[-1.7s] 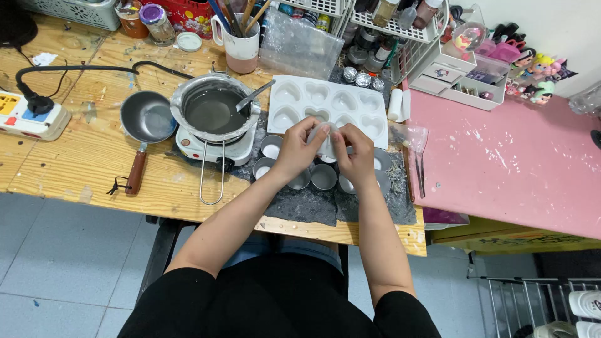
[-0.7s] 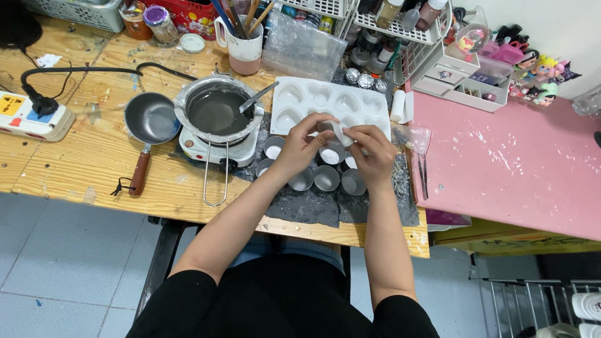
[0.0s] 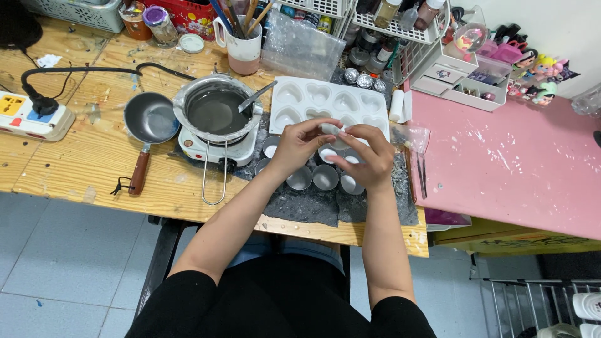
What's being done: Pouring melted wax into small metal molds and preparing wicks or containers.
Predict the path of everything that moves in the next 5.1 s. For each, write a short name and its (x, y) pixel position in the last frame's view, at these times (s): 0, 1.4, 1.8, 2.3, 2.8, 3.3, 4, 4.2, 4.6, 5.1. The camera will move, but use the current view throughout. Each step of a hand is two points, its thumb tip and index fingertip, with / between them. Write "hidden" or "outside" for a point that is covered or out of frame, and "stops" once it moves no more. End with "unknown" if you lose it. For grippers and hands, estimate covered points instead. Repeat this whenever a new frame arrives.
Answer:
grey-white wax piece: (332, 131) (328, 133) (329, 132) (328, 132) (328, 130) (327, 130) (329, 137) (330, 137) (333, 138) (330, 147)
left hand: (332, 139)/(337, 125) (327, 129)/(324, 123) (324, 127)/(326, 124) (323, 127)/(327, 122) (321, 125)/(329, 113) (324, 129)/(330, 106) (330, 134)/(336, 110) (329, 135)/(337, 111) (326, 138)/(335, 123) (327, 138)/(332, 129)
right hand: (326, 152)/(341, 133) (330, 142)/(333, 125) (332, 141)/(336, 125) (331, 140)/(334, 125) (334, 139)/(335, 125) (328, 139)/(330, 125) (333, 141)/(335, 131) (333, 141)/(334, 132) (338, 133)/(341, 131) (388, 122)/(387, 122)

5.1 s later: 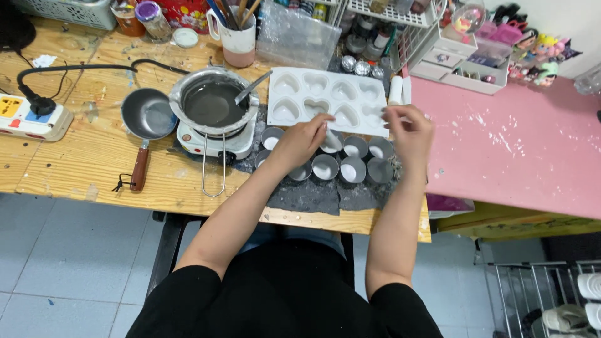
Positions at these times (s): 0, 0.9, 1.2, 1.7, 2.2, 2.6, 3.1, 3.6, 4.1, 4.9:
grey-white wax piece: (331, 137) (323, 121) (326, 126) (332, 130) (328, 134) (325, 138) (324, 141) (323, 142) (322, 144) (329, 149)
left hand: (327, 128)/(331, 120) (320, 117)/(318, 112) (330, 125)/(320, 120) (332, 126)/(324, 121) (328, 118)/(322, 125) (330, 118)/(323, 125) (329, 117)/(321, 126) (327, 115)/(320, 124) stops
right hand: (388, 110)/(387, 110) (326, 132)/(329, 121) (330, 135)/(333, 125) (331, 131)/(333, 133) (325, 136)/(336, 144) (325, 142)/(333, 146) (324, 144)/(332, 149) (324, 146)/(331, 151) (323, 148)/(331, 153) (330, 153)/(340, 159)

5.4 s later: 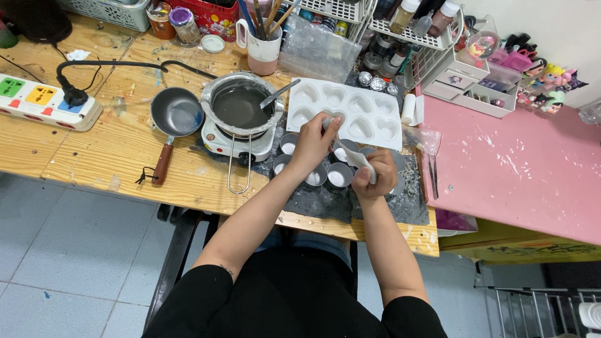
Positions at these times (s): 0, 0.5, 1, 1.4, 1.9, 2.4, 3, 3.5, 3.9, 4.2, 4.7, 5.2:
grey-white wax piece: (357, 160) (387, 147) (393, 123) (406, 122) (397, 121) (385, 120) (361, 130) (344, 132) (344, 139) (345, 141) (349, 145) (348, 145)
left hand: (341, 119)/(336, 128) (330, 113)/(329, 117) (338, 122)/(347, 121) (341, 134)/(347, 112) (235, 101)/(236, 86) (237, 94)/(236, 90) (352, 150)/(342, 117) (339, 127)/(342, 127) (338, 136)/(336, 134) (337, 135)/(334, 154) (350, 150)/(340, 155) (337, 140)/(337, 154)
right hand: (365, 164)/(370, 164) (403, 163)/(402, 152) (407, 137)/(399, 128) (423, 135)/(412, 131) (413, 131)/(403, 129) (406, 129)/(397, 128) (375, 134)/(371, 128) (354, 137)/(360, 132) (346, 146)/(346, 131) (354, 143)/(352, 138) (353, 143)/(349, 146) (348, 148)/(348, 142)

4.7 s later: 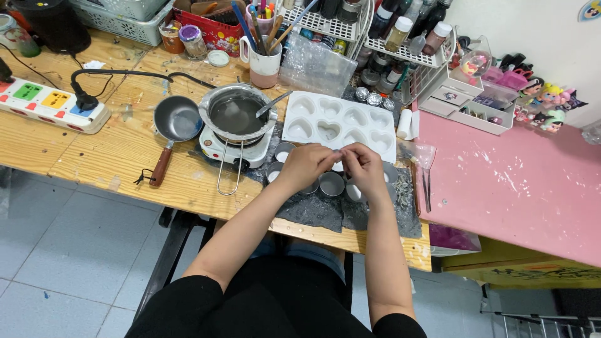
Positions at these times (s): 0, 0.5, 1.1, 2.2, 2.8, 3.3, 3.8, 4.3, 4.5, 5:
grey-white wax piece: (338, 153) (337, 153) (319, 153) hidden (321, 129) (314, 147) (222, 142) (204, 147) (187, 137) (183, 130)
metal spoon: (271, 104) (271, 104) (271, 104) (271, 104) (271, 104) (271, 104) (266, 105) (263, 108) (263, 109) (263, 114)
left hand: (338, 157)/(329, 163) (326, 147)/(327, 162) (318, 144)/(300, 157) (326, 145)/(330, 150) (316, 136)/(327, 140) (317, 149)/(328, 147) (245, 149)/(237, 153) (230, 165)/(211, 154) (214, 156)/(195, 145) (206, 149)/(188, 134)
right hand: (343, 152)/(339, 154) (337, 156)/(337, 150) (363, 140)/(364, 135) (269, 115)/(269, 109) (322, 124)/(323, 116) (309, 126)/(312, 119) (283, 92)/(278, 97) (282, 97)/(279, 103) (289, 100)/(281, 106) (285, 102)/(280, 110)

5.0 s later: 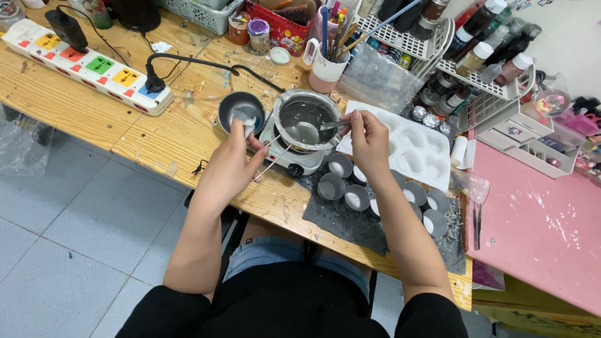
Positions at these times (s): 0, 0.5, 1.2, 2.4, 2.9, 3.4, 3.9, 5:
grey-white wax piece: (247, 127) (246, 124) (253, 138) (268, 151) (265, 150) (265, 149) (266, 150) (292, 112)
metal spoon: (332, 125) (333, 119) (327, 128) (329, 127) (340, 119) (335, 129) (340, 123) (341, 109)
left hand: (266, 150)/(251, 132) (263, 149)/(250, 132) (279, 171)/(257, 126) (291, 180)/(277, 159) (287, 179)/(277, 150) (286, 179)/(277, 150) (289, 179)/(277, 153) (287, 114)/(282, 108)
right hand: (353, 114)/(343, 120) (374, 108)/(358, 113) (358, 113)/(345, 121) (353, 117)/(344, 125) (376, 111)/(365, 117) (358, 117)/(348, 127) (374, 112)/(359, 121) (363, 114)/(360, 116)

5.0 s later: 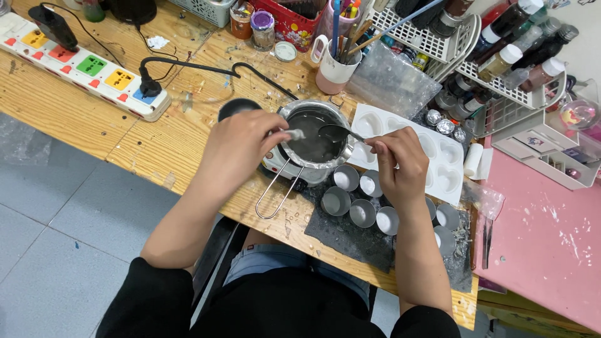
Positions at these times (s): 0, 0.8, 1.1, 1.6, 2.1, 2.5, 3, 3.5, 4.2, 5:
metal spoon: (349, 134) (331, 141) (342, 155) (328, 152) (317, 146) (339, 141) (342, 150) (341, 153) (343, 148) (343, 143)
left hand: (288, 137)/(283, 128) (272, 165)/(265, 181) (289, 193)/(306, 191) (298, 184)/(302, 198) (297, 188)/(302, 201) (300, 191)/(309, 202) (299, 193)/(307, 203) (299, 193)/(309, 203) stops
right hand: (375, 139)/(371, 141) (344, 152)/(343, 145) (354, 153)/(354, 150) (345, 153)/(342, 151) (335, 146)/(334, 142) (349, 146)/(352, 144) (359, 145)/(358, 148) (365, 142)/(360, 147) stops

